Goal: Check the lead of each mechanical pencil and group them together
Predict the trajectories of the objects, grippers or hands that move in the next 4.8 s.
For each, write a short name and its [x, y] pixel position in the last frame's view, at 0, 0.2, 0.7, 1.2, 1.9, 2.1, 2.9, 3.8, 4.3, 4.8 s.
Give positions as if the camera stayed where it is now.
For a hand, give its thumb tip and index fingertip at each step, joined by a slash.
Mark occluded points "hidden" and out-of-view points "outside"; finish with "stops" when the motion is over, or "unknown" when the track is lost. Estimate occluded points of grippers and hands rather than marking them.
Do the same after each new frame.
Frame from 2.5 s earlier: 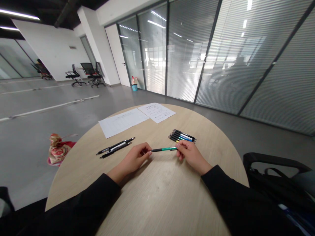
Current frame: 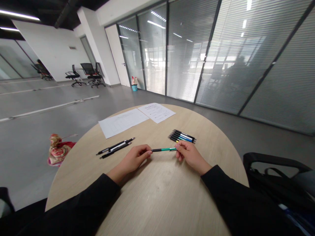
green mechanical pencil with black grip: [164, 149] [164, 149] [164, 150] [164, 150] [162, 149] [162, 149] [157, 157] stops
left hand: [153, 152]/[150, 158] [153, 152]/[151, 158] [153, 151]/[150, 159] [153, 152]/[150, 159] [151, 150]/[150, 152] [151, 149]/[149, 150] [157, 153]/[155, 155] [159, 155]/[156, 159] stops
right hand: [175, 145]/[177, 151] [175, 144]/[176, 150] [174, 145]/[175, 149] [175, 145]/[177, 151] [174, 150]/[172, 148] [173, 152]/[171, 150] [163, 175]/[157, 176] [161, 179]/[157, 177] [160, 178]/[159, 180] [160, 178]/[160, 179]

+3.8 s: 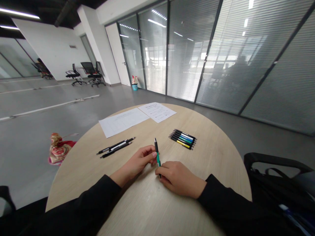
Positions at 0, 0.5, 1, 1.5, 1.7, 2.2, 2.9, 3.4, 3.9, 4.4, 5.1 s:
green mechanical pencil with black grip: [158, 157] [158, 157] [158, 157] [157, 155] [156, 154] [158, 152] [160, 154] [174, 150] [179, 145] stops
left hand: [160, 154]/[157, 159] [162, 155]/[157, 160] [161, 155]/[157, 160] [159, 154]/[156, 158] [157, 151]/[154, 153] [151, 144]/[148, 147] [153, 146]/[149, 151] [153, 151]/[152, 153] stops
right hand: [161, 178]/[158, 177] [161, 178]/[160, 179] [161, 177]/[160, 179] [161, 175]/[160, 176] [167, 169]/[162, 170] [169, 163]/[168, 159] [169, 162]/[171, 161] [184, 155]/[184, 156] [188, 150]/[189, 151] [188, 149]/[190, 150] [188, 146]/[189, 147]

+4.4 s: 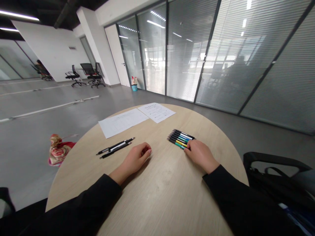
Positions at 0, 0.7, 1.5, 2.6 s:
left hand: [151, 150]/[150, 153] [151, 152]/[151, 155] [138, 147]/[135, 142] [134, 146]/[135, 148]
right hand: [187, 148]/[189, 149] [187, 146]/[188, 147] [174, 159]/[174, 160] [174, 160]/[173, 161]

